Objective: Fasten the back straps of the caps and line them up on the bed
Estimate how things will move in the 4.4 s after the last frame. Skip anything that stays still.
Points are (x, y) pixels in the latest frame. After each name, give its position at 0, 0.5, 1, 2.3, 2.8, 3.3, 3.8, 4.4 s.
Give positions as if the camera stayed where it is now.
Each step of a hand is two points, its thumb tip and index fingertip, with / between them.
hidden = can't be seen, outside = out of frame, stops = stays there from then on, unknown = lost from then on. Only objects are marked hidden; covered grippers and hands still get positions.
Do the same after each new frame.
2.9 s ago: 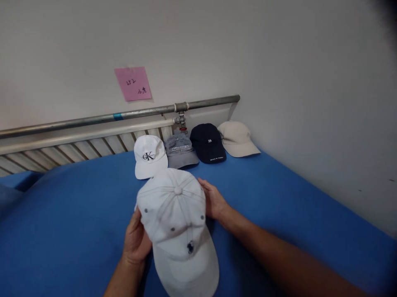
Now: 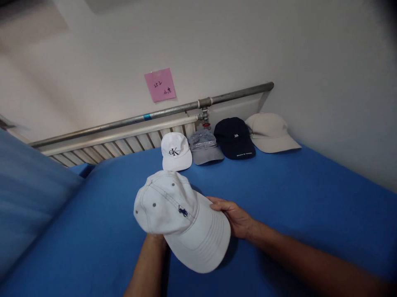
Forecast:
white cap with polo logo: (180, 219) (185, 197) (186, 195) (145, 156) (145, 157) (145, 155) stops
left hand: (152, 197)/(161, 191) (163, 193)/(166, 185) (163, 191)/(173, 185) (140, 169)/(137, 162) (136, 170)/(133, 170) (154, 171)/(138, 164) (154, 171)/(139, 162) (155, 169)/(140, 161)
right hand: (210, 208)/(201, 201) (208, 201)/(203, 193) (209, 199)/(203, 190) (202, 217)/(196, 211) stops

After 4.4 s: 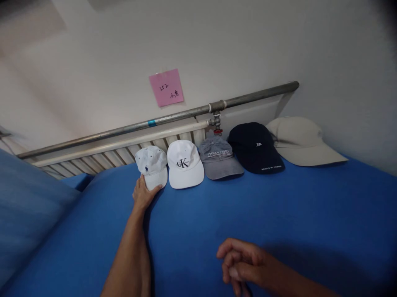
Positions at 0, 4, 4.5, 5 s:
white cap with polo logo: (152, 167) (147, 177) stops
right hand: (228, 273)/(220, 259) (215, 235)/(205, 233) stops

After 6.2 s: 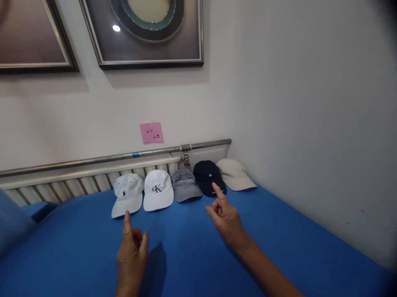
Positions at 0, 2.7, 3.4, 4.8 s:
beige cap: (236, 174) (176, 236) (175, 227) (175, 233)
left hand: (145, 229)/(123, 212) (154, 241)/(155, 237) (176, 256)/(177, 252) (171, 253)/(174, 250)
right hand: (210, 206)/(212, 184) (196, 208)/(193, 206) (186, 237)/(179, 231) (186, 244)/(179, 243)

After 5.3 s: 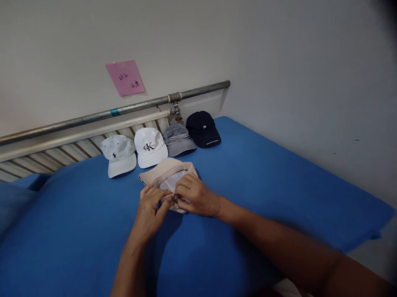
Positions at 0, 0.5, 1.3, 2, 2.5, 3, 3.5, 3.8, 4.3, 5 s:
beige cap: (170, 181) (172, 184) (169, 185) (174, 184) (151, 180) outside outside stops
left hand: (172, 196)/(173, 198) (171, 197)/(172, 199) (173, 202)/(181, 198) (141, 194)/(144, 184) (117, 215)/(117, 211) outside outside outside (111, 201)/(109, 200) (112, 171)/(114, 170)
right hand: (177, 196)/(179, 198) (186, 195)/(188, 194) (184, 185)/(181, 188) (199, 164)/(200, 167) (205, 159)/(203, 160) (202, 164)/(199, 163) (198, 167)/(197, 166) (198, 166)/(197, 166) (190, 166)/(192, 166) (188, 164)/(187, 165)

